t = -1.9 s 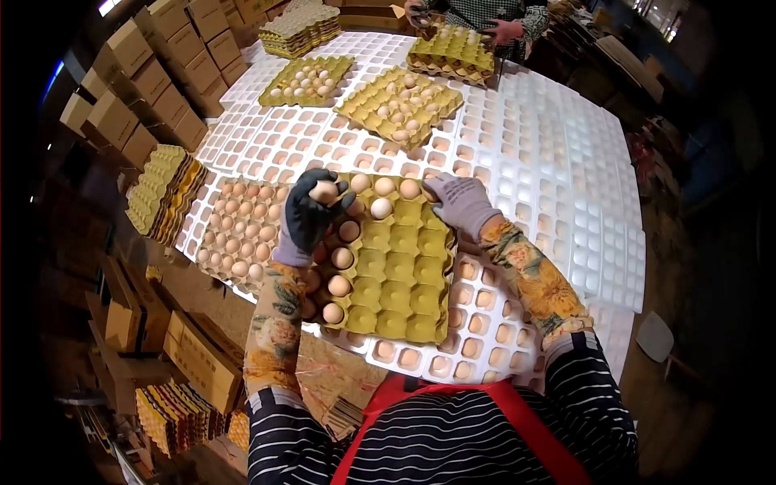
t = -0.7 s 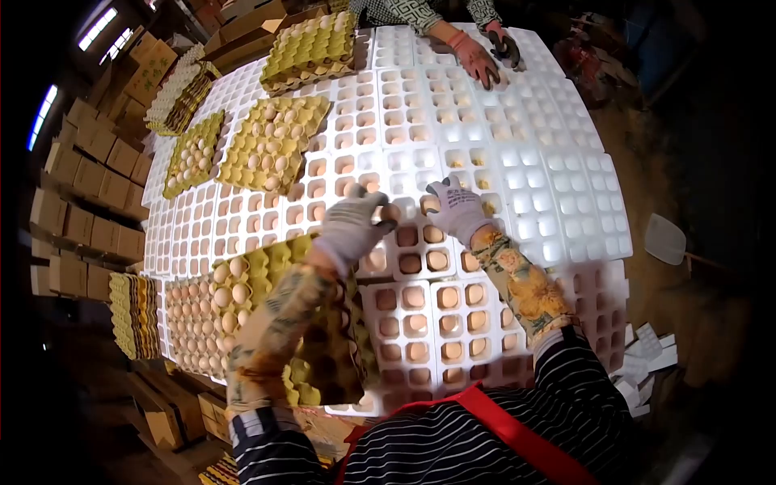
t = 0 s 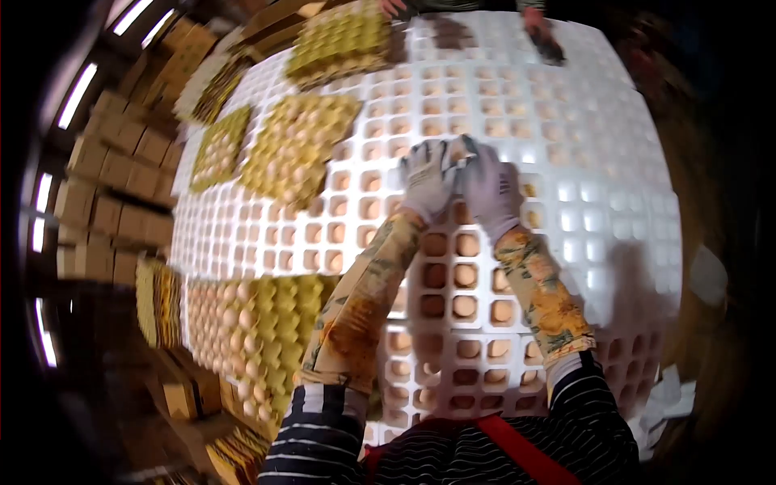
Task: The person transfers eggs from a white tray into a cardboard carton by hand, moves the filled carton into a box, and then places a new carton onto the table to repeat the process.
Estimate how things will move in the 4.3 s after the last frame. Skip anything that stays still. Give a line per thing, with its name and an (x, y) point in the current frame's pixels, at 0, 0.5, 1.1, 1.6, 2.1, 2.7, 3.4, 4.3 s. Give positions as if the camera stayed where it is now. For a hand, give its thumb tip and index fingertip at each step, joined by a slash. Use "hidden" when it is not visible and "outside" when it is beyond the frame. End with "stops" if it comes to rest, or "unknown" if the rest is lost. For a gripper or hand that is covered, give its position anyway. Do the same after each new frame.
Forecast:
light brown egg: (262, 391) (262, 391) (262, 391) (249, 403) (253, 412) (537, 294) hidden hidden
pale egg: hidden hidden (233, 361) (254, 403) (281, 445) (556, 339) hidden hidden
pale egg: (245, 388) (245, 388) (245, 388) (245, 388) (246, 387) (373, 200) hidden hidden
left hand: (456, 168)/(446, 142) (209, 393)/(198, 383) (254, 436)/(238, 425) (251, 418)/(234, 404) (242, 400)/(225, 394) (373, 214)/(358, 197) (513, 204)/(511, 182) (250, 423)/(224, 407)
right hand: (473, 168)/(472, 141) (261, 334)/(261, 311) (211, 353)/(221, 344) (242, 413)/(239, 393) (248, 425)/(252, 412) (553, 305)/(543, 293) (539, 168)/(535, 150) (487, 196)/(497, 174)

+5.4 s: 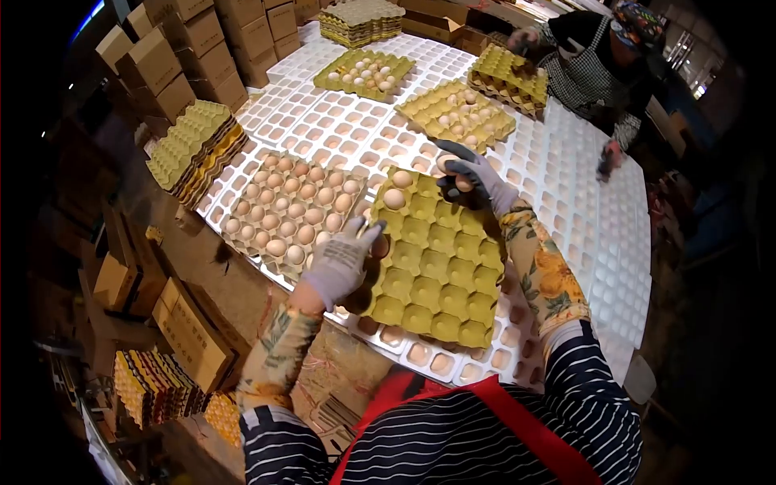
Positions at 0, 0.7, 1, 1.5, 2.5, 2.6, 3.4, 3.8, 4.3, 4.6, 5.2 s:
olive-green pulp egg tray: (434, 257) (434, 257) (434, 257) (434, 257) (434, 257) (434, 257) (288, 180) (260, 189) stops
light brown egg: (447, 162) (513, 228) (607, 317) (611, 286) hidden hidden hidden hidden hidden hidden hidden
left hand: (364, 263)/(377, 224) (401, 202)/(401, 190) (452, 188)/(450, 167) (597, 286)/(598, 272) (629, 314)/(641, 283) (501, 263)/(500, 225) (205, 216)/(207, 202) (411, 330)/(432, 302) (410, 241)/(426, 245) (438, 286)/(449, 264) (445, 261)/(456, 237)
right hand: (449, 159)/(436, 149) (529, 239)/(514, 228) (608, 322)/(609, 318) (615, 281)/(619, 267) (617, 322)/(621, 310) (596, 320)/(600, 306) (472, 324)/(487, 292) (449, 331)/(458, 308) (460, 307)/(463, 292) (499, 330)/(503, 300) (560, 352)/(557, 341)

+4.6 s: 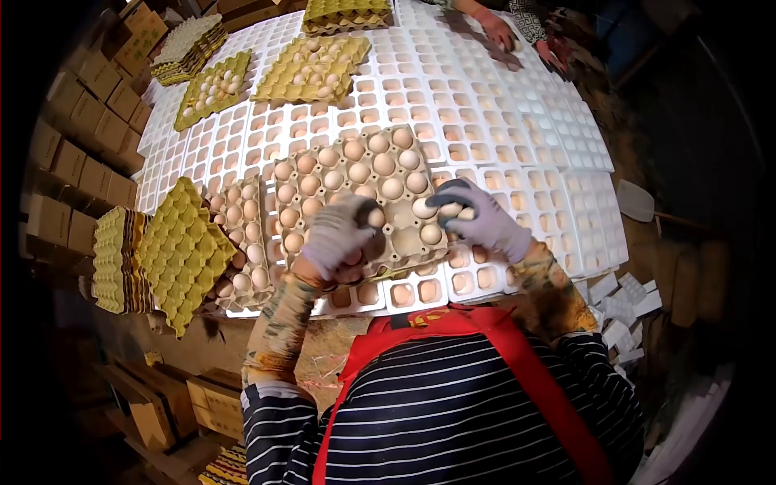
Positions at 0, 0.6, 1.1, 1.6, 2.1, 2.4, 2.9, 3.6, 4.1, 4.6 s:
left hand: (366, 223)/(363, 196) (359, 196)/(355, 168) (571, 133)/(565, 120) (568, 86)/(563, 83) (495, 137)/(494, 113) (401, 203)/(397, 168) (362, 154)/(361, 161) (403, 133)/(394, 119) (513, 106)/(505, 87) (580, 112)/(577, 103)
right hand: (446, 226)/(433, 196) (530, 211)/(521, 203) (584, 146)/(584, 133) (575, 119)/(576, 107) (576, 116)/(583, 107) (447, 173)/(436, 149) (436, 225)/(422, 204) (432, 142)/(428, 136) (610, 154)/(610, 155) (591, 114)/(589, 103)

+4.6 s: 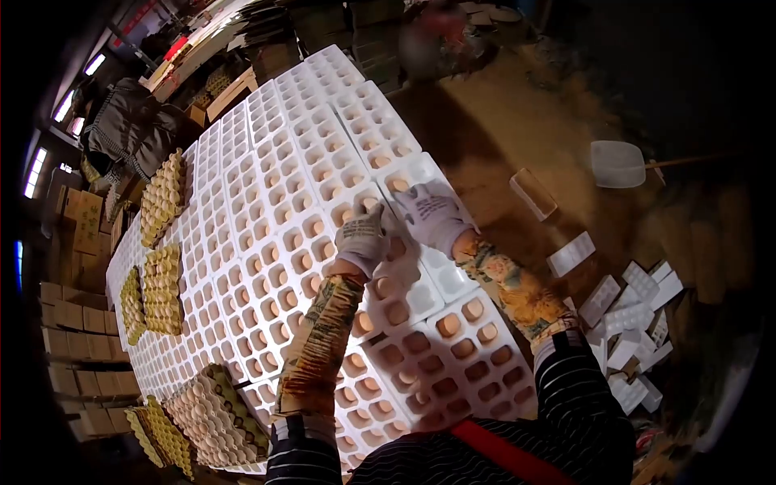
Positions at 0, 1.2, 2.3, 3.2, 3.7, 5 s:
left hand: (383, 227)/(378, 205) (207, 453)/(191, 448) (210, 458)/(198, 443) (255, 438)/(243, 418) (432, 304)/(429, 279) (226, 474)/(209, 474)
right hand: (406, 214)/(400, 189) (239, 405)/(229, 391) (197, 411)/(189, 392) (444, 287)/(462, 262) (449, 190)/(443, 175) (243, 461)/(232, 446)

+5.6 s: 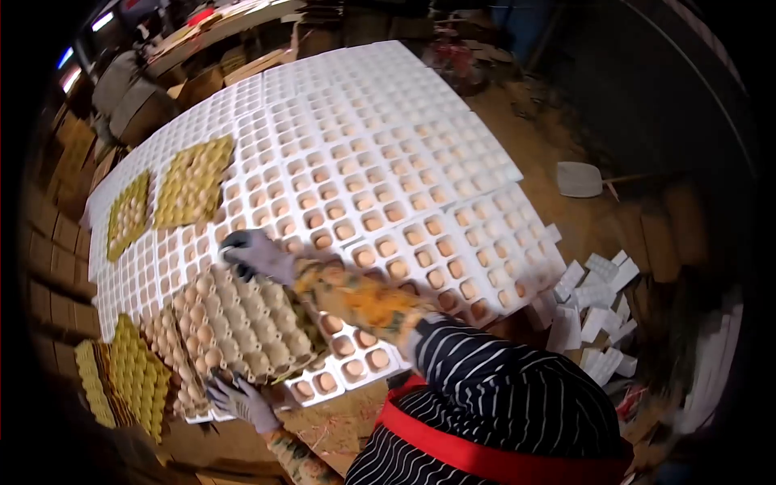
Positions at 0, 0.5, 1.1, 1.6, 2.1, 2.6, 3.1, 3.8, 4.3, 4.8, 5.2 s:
olive-green pulp egg tray: (139, 373) (139, 373) (137, 377) (118, 353) (74, 387) (95, 382) stops
gray-brown pulp tray full of eggs: (170, 358) (170, 358) (170, 358) (170, 358) (170, 358) (171, 368) (175, 365) (222, 320) (240, 323) (251, 310) (230, 296)
left hand: (236, 379)/(211, 376) (241, 378)/(218, 373) (152, 418)/(155, 418) (122, 418)/(119, 417) unknown
right hand: (226, 254)/(223, 250) (502, 166)/(505, 163) (288, 291)/(280, 275) (137, 363)/(132, 338) (115, 412)/(108, 399) (166, 378)/(174, 350) (152, 369)/(169, 358) (235, 305)/(246, 291) (280, 411)/(274, 386) (294, 260)/(297, 255) (237, 292)/(242, 288)

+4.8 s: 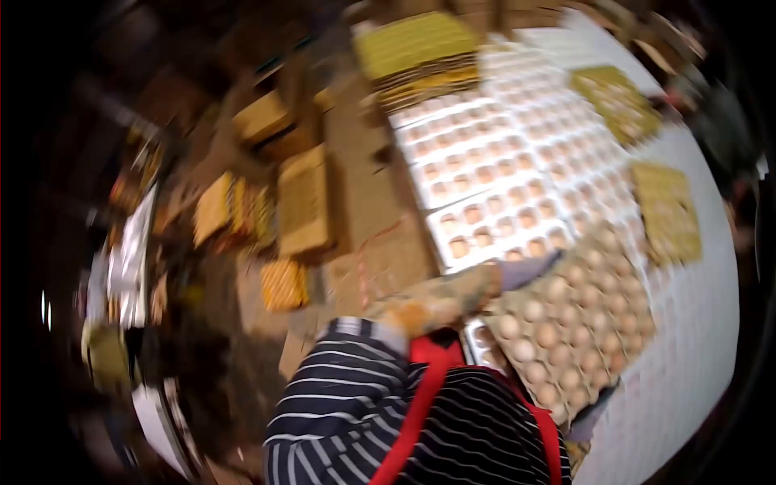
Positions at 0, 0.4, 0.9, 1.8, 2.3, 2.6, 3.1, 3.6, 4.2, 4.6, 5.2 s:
gray-brown pulp tray full of eggs: (572, 327) (598, 316) (496, 253) (284, 218) (288, 201) (288, 201) hidden hidden hidden hidden hidden
yellow pulp tray with some eggs: (666, 212) (666, 212) (666, 212) (666, 212) (666, 212) (666, 212) (567, 171) (548, 152) (568, 146) (392, 361) (291, 353)
green pulp tray with some eggs: (615, 104) (615, 104) (615, 104) (615, 104) (615, 104) (615, 104) (615, 104) (515, 154) hidden hidden hidden
left hand: (550, 271)/(550, 273) (566, 258)/(572, 242) (380, 186)/(411, 187) (268, 240)/(272, 235) (271, 219)/(278, 219) (312, 168)/(321, 164) (515, 82)/(517, 84) (511, 93)/(517, 97) (492, 55)/(517, 54) (340, 352)/(363, 366) (297, 385)/(305, 386)
right hand: (612, 385)/(611, 377) (596, 326)/(593, 319) (551, 253)/(545, 245) (279, 190)/(283, 193) (281, 168)/(287, 166) (380, 144)/(394, 142) (597, 170)/(594, 182) (585, 132)/(581, 143) (503, 184)/(522, 239) (271, 376)/(287, 386) (259, 345)/(262, 344)

